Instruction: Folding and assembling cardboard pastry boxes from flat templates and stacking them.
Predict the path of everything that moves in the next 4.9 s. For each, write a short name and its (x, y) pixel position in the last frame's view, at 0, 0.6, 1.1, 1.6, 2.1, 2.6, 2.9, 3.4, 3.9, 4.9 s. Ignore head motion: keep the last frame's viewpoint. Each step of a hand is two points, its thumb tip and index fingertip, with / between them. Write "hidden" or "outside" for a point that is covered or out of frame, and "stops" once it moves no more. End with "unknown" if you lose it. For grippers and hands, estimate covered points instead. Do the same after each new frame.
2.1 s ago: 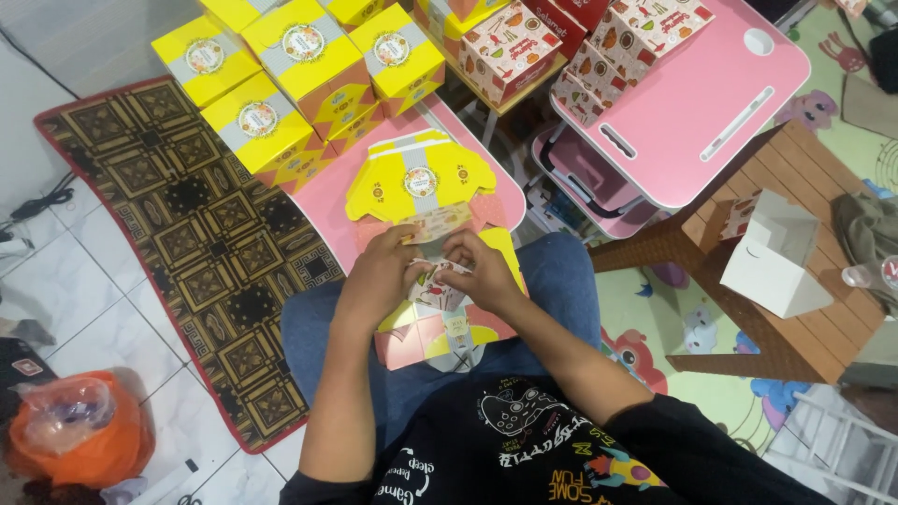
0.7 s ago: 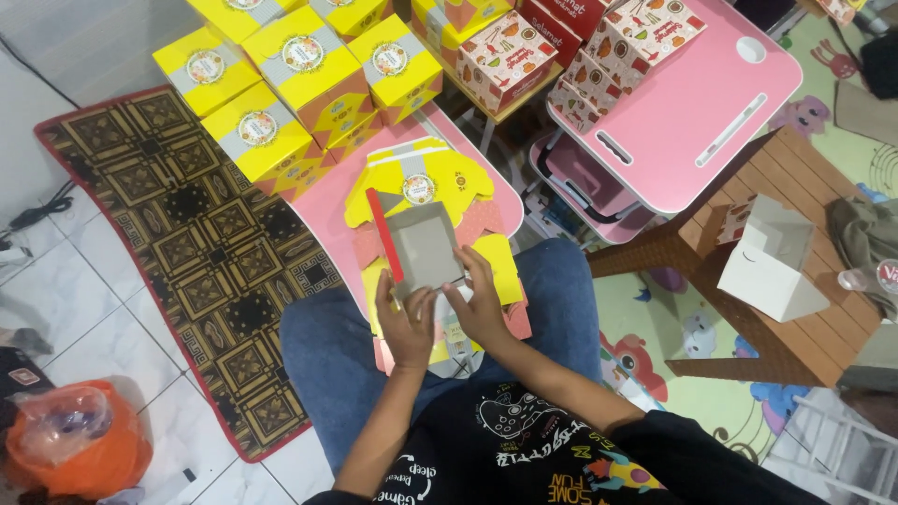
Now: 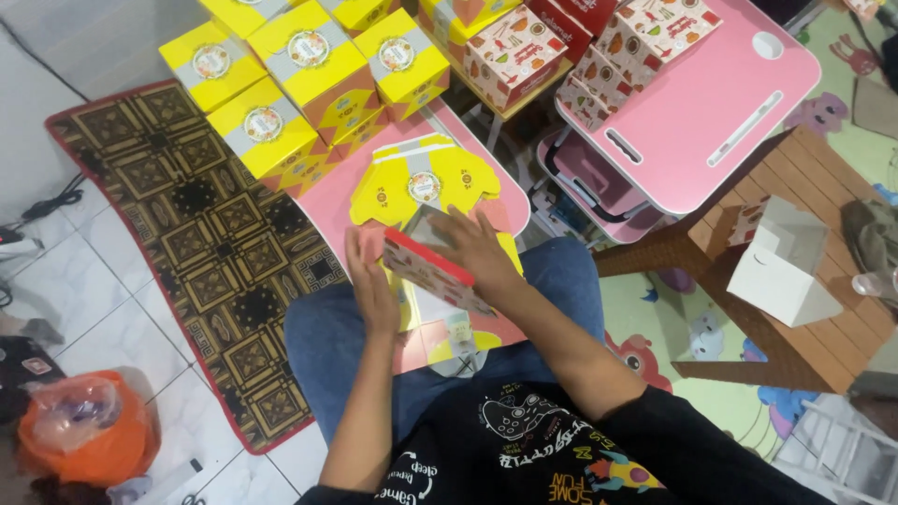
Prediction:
red and white patterned pastry box: (432, 264) (422, 283) (430, 276) (435, 280) (446, 287) (439, 292) stops
left hand: (371, 264)/(351, 233) (347, 272)/(395, 271) (354, 278)/(387, 237) (369, 276)/(378, 237) (417, 321)/(383, 294) (413, 314)/(382, 291) (403, 311)/(382, 290) stops
right hand: (450, 266)/(427, 253) (434, 247)/(397, 234) (473, 252)/(473, 213) (467, 324)/(479, 287) (481, 280)/(516, 243) (465, 292)/(488, 256) (460, 295)/(471, 268) (457, 297)/(469, 273) (457, 302)/(474, 277) (460, 294)/(474, 287)

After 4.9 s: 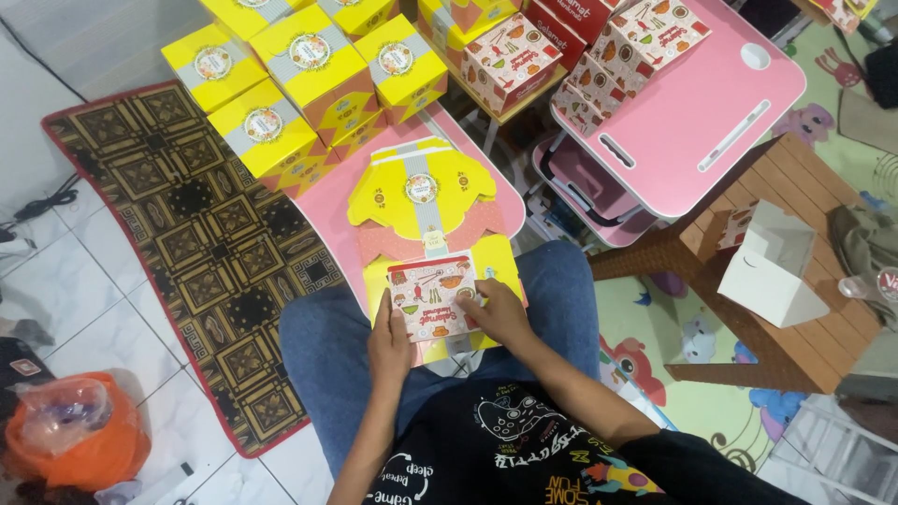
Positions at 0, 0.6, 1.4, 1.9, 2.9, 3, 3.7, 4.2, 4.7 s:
red and white patterned pastry box: (434, 296) (419, 268) (438, 254) (433, 254) (440, 259) (444, 261) (469, 255) (457, 262) (440, 271)
left hand: (398, 313)/(388, 289) (367, 295)/(373, 264) (389, 253)/(394, 237) (386, 251)/(387, 246) (397, 251)/(399, 248) (398, 252)/(402, 249) (437, 280)/(409, 237) (455, 297)/(410, 239) (464, 289)/(417, 235)
right hand: (460, 296)/(473, 289) (460, 280)/(469, 235) (466, 257)/(463, 232) (472, 249)/(463, 240) (448, 260)/(454, 243) (449, 264)/(464, 227) (511, 238)/(508, 195) (511, 236)/(499, 205) (448, 267)/(450, 227)

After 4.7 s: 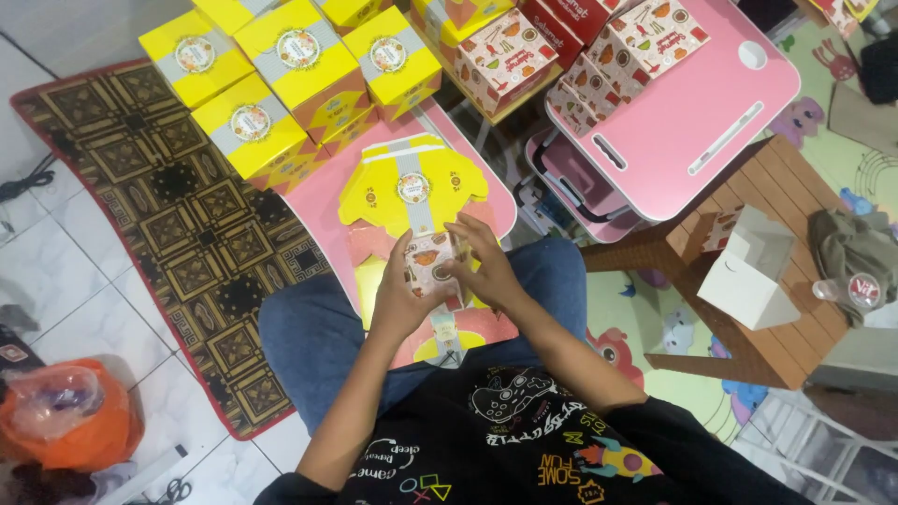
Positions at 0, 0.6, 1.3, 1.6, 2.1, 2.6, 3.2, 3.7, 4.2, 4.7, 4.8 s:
red and white patterned pastry box: (434, 267) (440, 264) (440, 283) (435, 282) (448, 259) (487, 144) (540, 23) (529, 32) stops
stack of red and white patterned boxes: (627, 67) (627, 67) (627, 67) (627, 67) (627, 67) (627, 67) (627, 67) (627, 67) (631, 58) (649, 81) (660, 86)
left hand: (459, 289)/(411, 231) (464, 288)/(407, 233) (452, 329)/(409, 256) (427, 307)/(391, 257) (401, 250)/(393, 220) (454, 177)/(431, 174) (480, 89)/(469, 99) (559, 129)/(553, 127) (594, 74)/(562, 101) (614, 89)/(571, 103) (625, 88)/(583, 104)
right hand: (442, 264)/(445, 223) (463, 257)/(469, 225) (467, 251)/(465, 225) (465, 251)/(464, 232) (480, 246)/(491, 206) (514, 186)/(524, 161) (556, 56)/(570, 64) (671, 113)/(664, 117) (690, 40)/(656, 56) (679, 97)/(651, 103) (687, 108)/(659, 113)

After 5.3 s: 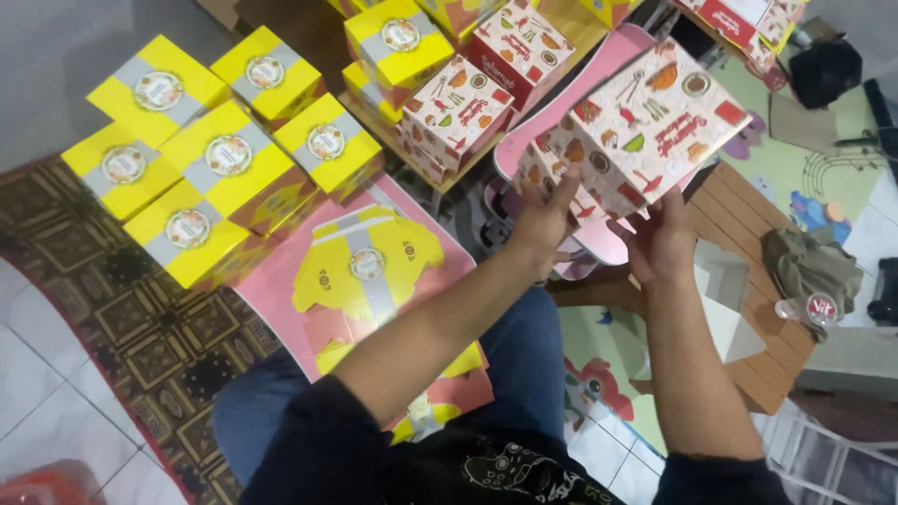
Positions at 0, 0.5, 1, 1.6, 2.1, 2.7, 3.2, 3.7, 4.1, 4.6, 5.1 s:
red and white patterned pastry box: (457, 109) (457, 109) (457, 109) (457, 109) (457, 109) (457, 109) (457, 109) (474, 150) (468, 152) (477, 174) (367, 53)
stack of red and white patterned boxes: (638, 137) (414, 97) (236, 25) (254, 2) outside outside outside stops
short stack of red and white patterned boxes: (438, 154) (438, 154) (438, 154) (438, 154) (438, 154) (438, 154) (438, 154) (454, 194) (449, 195) (459, 218) hidden
left hand: (574, 162)/(524, 180) (367, 111)/(352, 96) (165, 4)/(219, 22) outside outside/(256, 8) outside (282, 35)/(275, 49) (417, 144)/(420, 160) (396, 136)/(417, 153) (403, 157)/(435, 162) (296, 86)/(293, 56)
right hand: (674, 180)/(641, 172) (519, 86)/(497, 101) (303, 9)/(298, 10) outside outside (306, 0)/outside (454, 80)/(463, 34) (535, 139)/(527, 143) (516, 140)/(499, 149) (529, 172)/(513, 174) (439, 62)/(415, 53)

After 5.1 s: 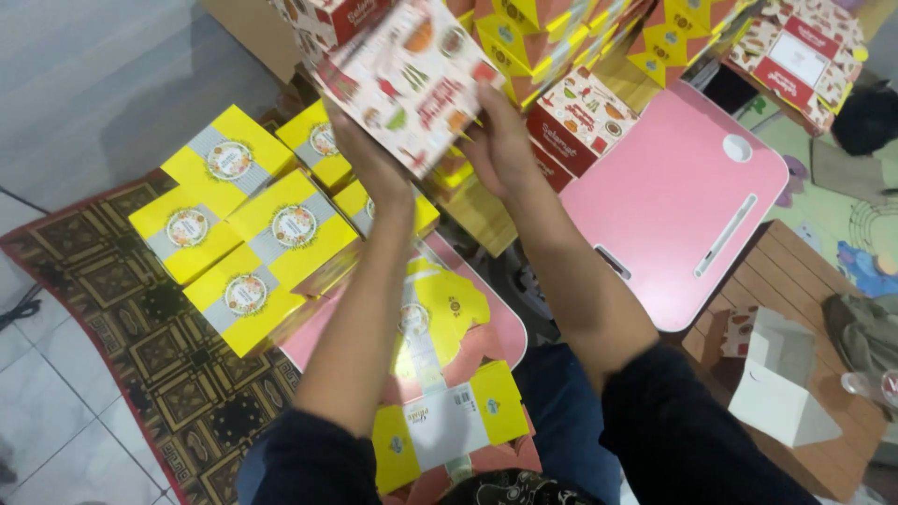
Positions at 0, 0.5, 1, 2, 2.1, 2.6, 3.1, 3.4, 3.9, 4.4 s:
red and white patterned pastry box: (411, 84) (369, 51) (375, 51) (365, 52) (363, 51) (367, 55) (368, 67) (371, 65) (377, 57) (378, 47)
left hand: (343, 122)/(337, 89) (318, 84)/(326, 61) (327, 87)/(342, 75) (334, 69)/(317, 80) (337, 68)/(314, 78) (347, 85)/(319, 85) (343, 97)/(323, 103) (342, 100)/(326, 90) (369, 100)/(321, 90) (553, 187)/(542, 163)
right hand: (488, 93)/(461, 83) (422, 50)/(409, 46) (428, 53)/(419, 53) (406, 55)/(418, 46) (404, 55)/(418, 43) (401, 67)/(418, 57) (404, 79)/(421, 54) (410, 80)/(414, 63) (442, 94)/(438, 61) (632, 93)/(622, 105)

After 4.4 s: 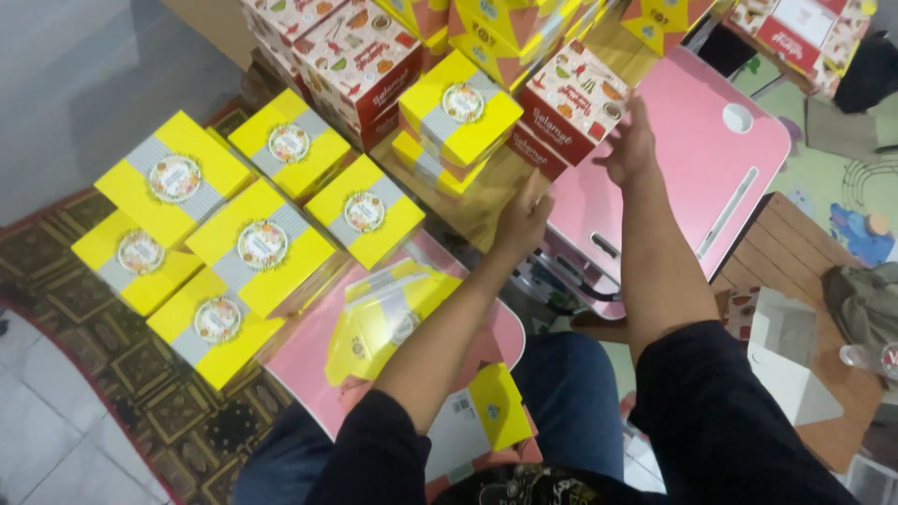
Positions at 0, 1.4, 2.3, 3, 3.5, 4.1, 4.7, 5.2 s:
stack of red-sided patterned boxes: (570, 107) (314, 13) (342, 24) (357, 55) stops
left hand: (555, 195)/(541, 167) (261, 37)/(258, 6) (311, 63)/(286, 33) (404, 210)/(374, 182) (536, 252)/(532, 217) (535, 173)/(502, 145) (543, 167)/(503, 142) (551, 152)/(499, 141)
right hand: (637, 86)/(624, 96) outside (381, 3)/outside (456, 86)/(452, 54) (547, 135)/(554, 112) (531, 121)/(540, 80) (548, 118)/(541, 82) (548, 110)/(541, 78)

